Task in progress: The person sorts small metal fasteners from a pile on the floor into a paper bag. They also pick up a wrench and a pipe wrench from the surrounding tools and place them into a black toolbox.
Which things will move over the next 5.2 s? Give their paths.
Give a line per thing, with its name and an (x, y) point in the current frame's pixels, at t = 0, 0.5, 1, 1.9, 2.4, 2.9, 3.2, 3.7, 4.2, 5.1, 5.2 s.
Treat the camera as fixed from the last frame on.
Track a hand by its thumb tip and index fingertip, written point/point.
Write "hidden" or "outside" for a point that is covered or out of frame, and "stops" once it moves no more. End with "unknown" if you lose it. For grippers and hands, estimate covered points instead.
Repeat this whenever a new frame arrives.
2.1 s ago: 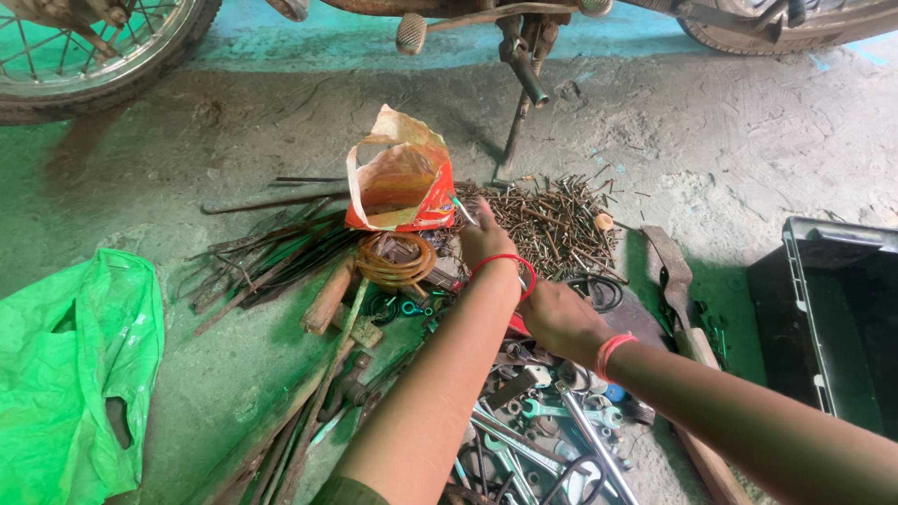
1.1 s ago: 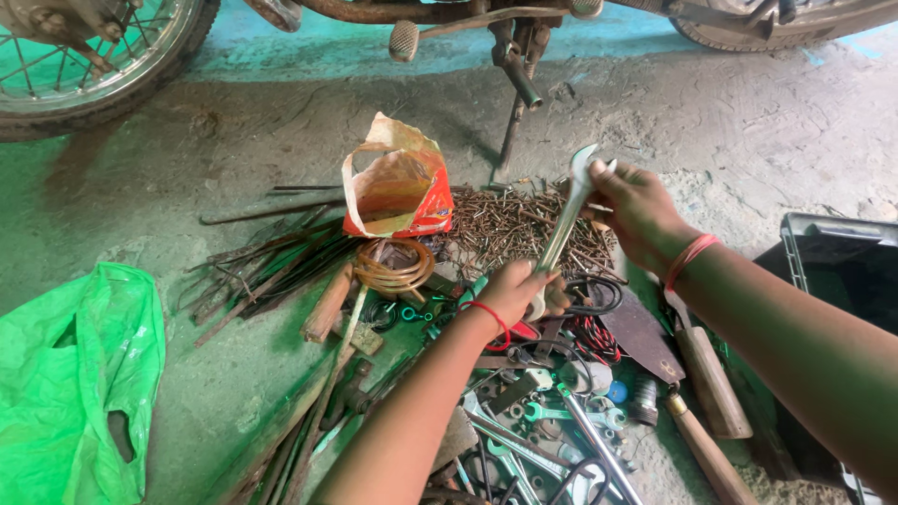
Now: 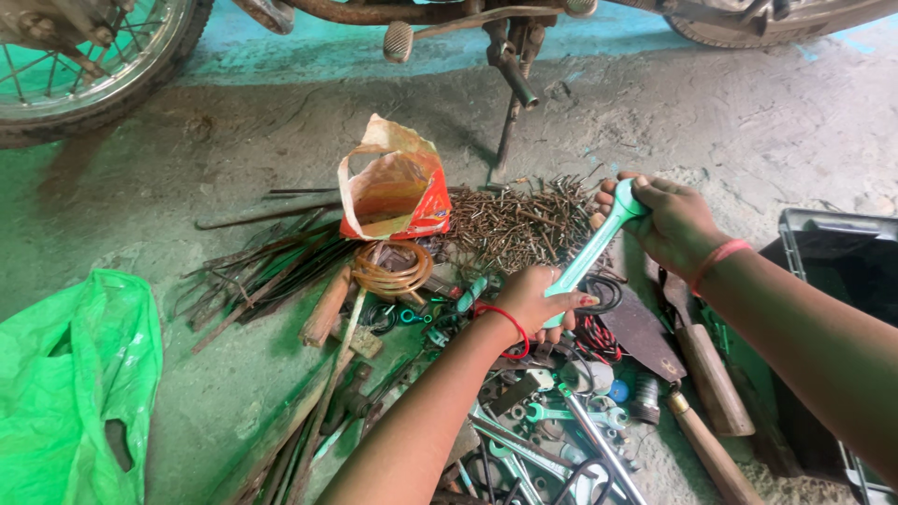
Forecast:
large silver open-end wrench: (589, 252) (576, 215) (579, 204) (525, 261) (524, 260) (532, 232) (530, 239) (558, 229) (708, 202) (854, 275) (853, 275)
left hand: (586, 299)/(573, 302) (582, 245)/(571, 269) (585, 260)/(534, 302) (514, 219)/(489, 229) (474, 221)/(451, 220) (532, 214)/(531, 214) (509, 201)/(508, 210) (482, 199)/(490, 202) (709, 245)/(699, 240) (827, 339)/(812, 345) (825, 331)/(812, 338)
right hand: (645, 175)/(620, 175) (566, 219)/(547, 222) (572, 218)/(563, 231) (542, 277)/(566, 287) (561, 283)/(576, 278) (561, 262)/(562, 283) (555, 266)/(546, 290) (586, 244)/(594, 280) (718, 236)/(707, 242) (851, 312)/(843, 314) (852, 313)/(845, 316)

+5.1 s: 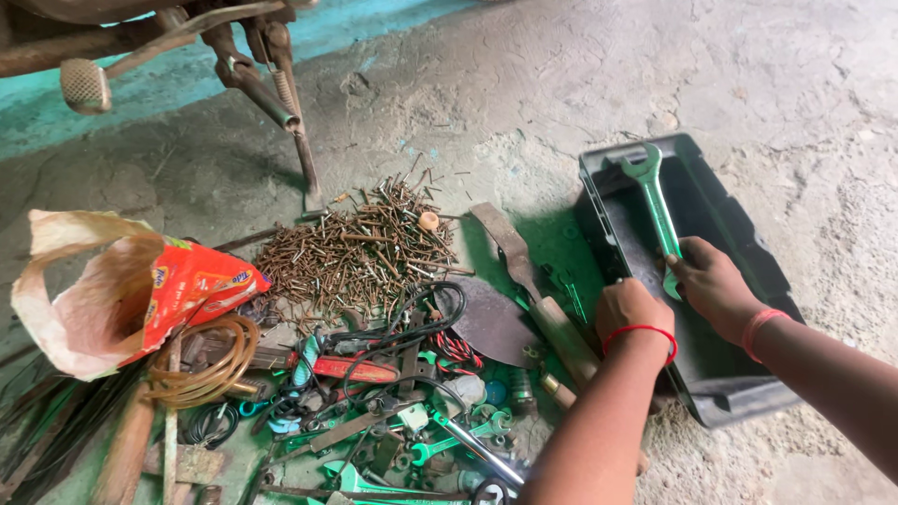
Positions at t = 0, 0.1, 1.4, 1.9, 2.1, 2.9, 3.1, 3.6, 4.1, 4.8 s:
looped black cable: (415, 317) (415, 317) (415, 317) (415, 317) (415, 317) (425, 334) (426, 351) (428, 394) (403, 412) outside
left hand: (651, 296)/(643, 302) (648, 288)/(641, 295) (593, 251)/(576, 228) (489, 279)/(476, 269) (420, 306)/(415, 299) (406, 361)/(392, 334) (401, 380)/(385, 354) (416, 391)/(397, 379) (415, 384)/(381, 362) (318, 368)/(306, 346)
right hand: (666, 255)/(662, 258) (668, 255)/(664, 258) (610, 245)/(598, 226) (549, 203)/(546, 189) (476, 255)/(461, 253) (438, 332)/(418, 316) (444, 332)/(421, 324) (446, 349)/(439, 356) (413, 326)/(395, 340) (394, 333)/(377, 341)

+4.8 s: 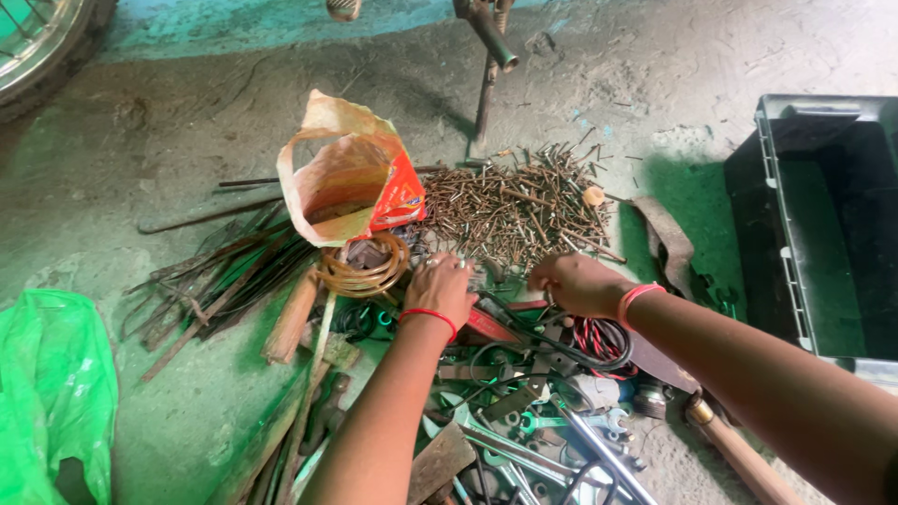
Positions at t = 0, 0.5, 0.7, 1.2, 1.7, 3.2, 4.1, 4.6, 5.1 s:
red-handled pipe wrench: (477, 320) (477, 320) (477, 320) (477, 320) (477, 320) (477, 320) (477, 320) (439, 326) (451, 316)
looped black cable: (575, 344) (575, 344) (575, 344) (575, 344) (575, 344) (562, 379) (576, 376) (583, 364) (583, 364)
small clear plastic packet: hidden (475, 294) (475, 294) (469, 296) (496, 275) hidden hidden hidden hidden
blue soldering iron with wrapped cord: (442, 300) (442, 300) (442, 300) (442, 300) (442, 300) (442, 300) hidden hidden (423, 279)
left hand: (474, 295)/(468, 272) (465, 295)/(446, 300) (452, 292)/(453, 291) (449, 292)/(448, 293) (487, 283)/(481, 270) (515, 335)/(510, 318) (451, 265)/(459, 258) (412, 256)/(415, 242) (438, 289)/(415, 257)
right hand: (552, 285)/(529, 289) (533, 329)/(498, 324) (537, 331)/(507, 331) (532, 334)/(511, 330) (541, 298)/(524, 291) (554, 315)/(538, 304) (563, 307)/(572, 307) (467, 352)/(473, 332) (486, 365)/(497, 347)

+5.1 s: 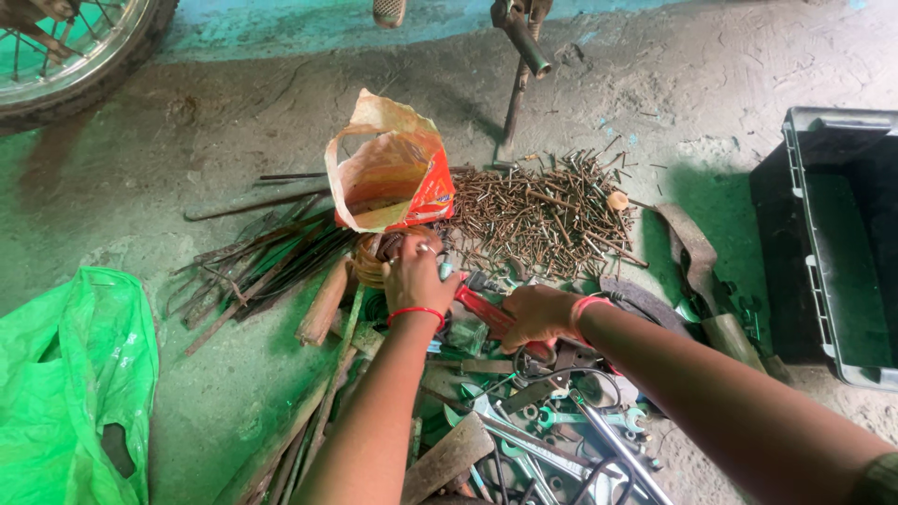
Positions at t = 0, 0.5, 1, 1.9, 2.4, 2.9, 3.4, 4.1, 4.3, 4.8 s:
red-handled pipe wrench: (474, 302) (472, 308) (484, 298) (483, 300) (502, 301) (551, 314) (552, 296) (549, 300) (563, 298) (601, 240)
blue soldering iron with wrapped cord: (445, 269) (400, 289) (395, 289) (401, 287) (401, 288) (407, 320) hidden hidden hidden hidden
coil of amber tubing: (379, 255) (400, 247) (392, 251) (392, 249) (388, 248) (391, 251) (392, 260) stops
left hand: (462, 276)/(441, 245) (409, 262)/(385, 244) (404, 260)/(380, 250) (411, 262)/(380, 248) (408, 260)/(379, 251) (397, 259)/(376, 256) (459, 204)/(453, 217) (447, 209)/(442, 232) (458, 202)/(454, 229) (462, 232)/(519, 237)
right hand: (507, 351)/(517, 335) (515, 362)/(516, 337) (534, 340)/(531, 329) (513, 340)/(520, 325) (526, 333)/(539, 332) (591, 364)/(595, 346) (577, 348)/(604, 352) (529, 294)/(537, 319) (526, 288)/(539, 315) (564, 244)/(563, 266)

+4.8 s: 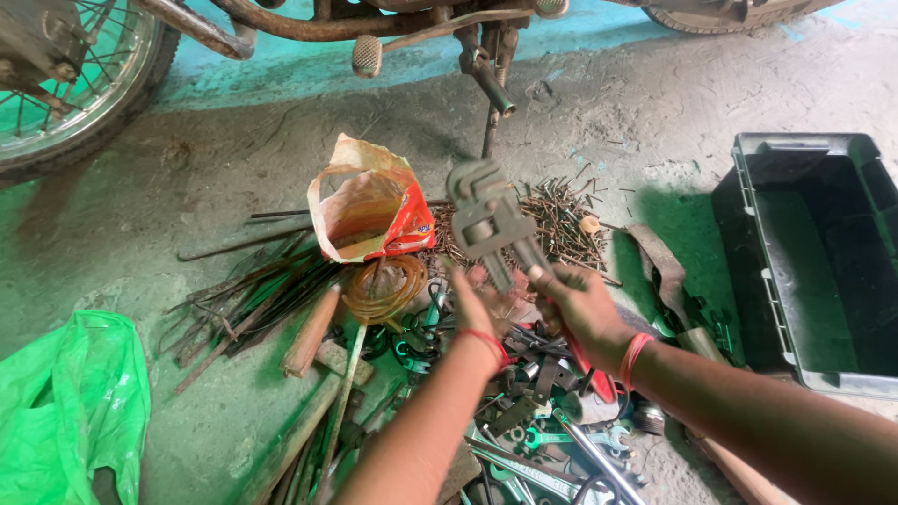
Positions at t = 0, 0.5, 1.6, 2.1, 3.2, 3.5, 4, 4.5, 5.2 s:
red-handled pipe wrench: (536, 274) (585, 215) (848, 254) (807, 262) (819, 278) (824, 281) (808, 250) stops
left hand: (441, 263)/(497, 265) (564, 310)/(594, 310) (855, 252)/(811, 272) (826, 245)/(815, 272) (844, 255)/(829, 286) (844, 259)/(831, 288) (811, 277)/(789, 285) (630, 269)/(615, 280) (539, 254)/(528, 256)
right hand: (534, 271)/(535, 293) (585, 206)/(576, 226) (860, 231)/(848, 246) (809, 243)/(806, 256) (832, 285)/(842, 276) (836, 284)/(853, 277) (802, 270)/(805, 266) (722, 221)/(726, 235) (572, 255)/(571, 257)

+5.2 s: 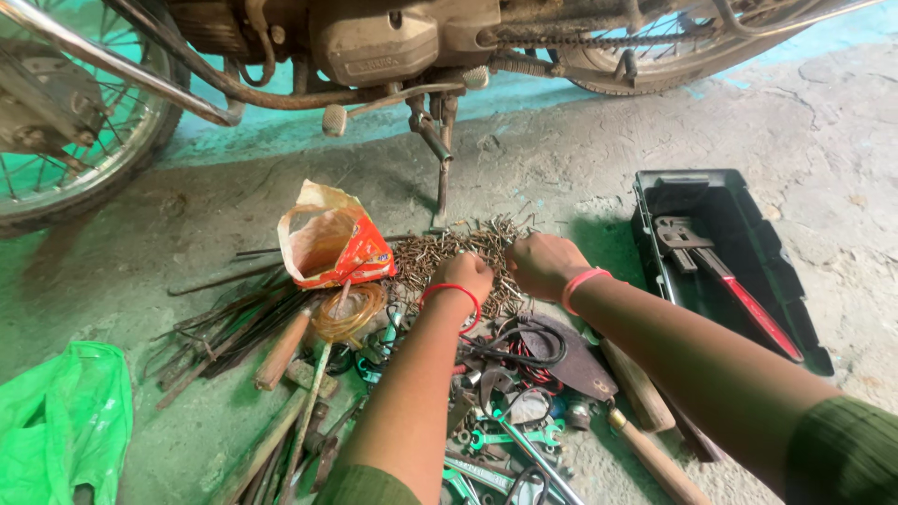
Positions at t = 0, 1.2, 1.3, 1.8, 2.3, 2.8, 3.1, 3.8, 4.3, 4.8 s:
left hand: (490, 269)/(483, 272) (439, 319)/(439, 314) (438, 320)/(439, 315) (434, 328)/(431, 312) (428, 287)/(430, 275) (391, 292)/(385, 273) (404, 320)/(391, 295) (424, 355)/(406, 292) (427, 357)/(413, 294) (427, 357)/(421, 306)
right hand: (515, 268)/(516, 271) (494, 302)/(490, 302) (486, 299)/(483, 297) (479, 301)/(480, 296) (474, 290)/(470, 287) (365, 223)/(366, 209) (322, 214)/(318, 202) (434, 229)/(428, 226) (452, 322)/(437, 303) (458, 331)/(447, 327)

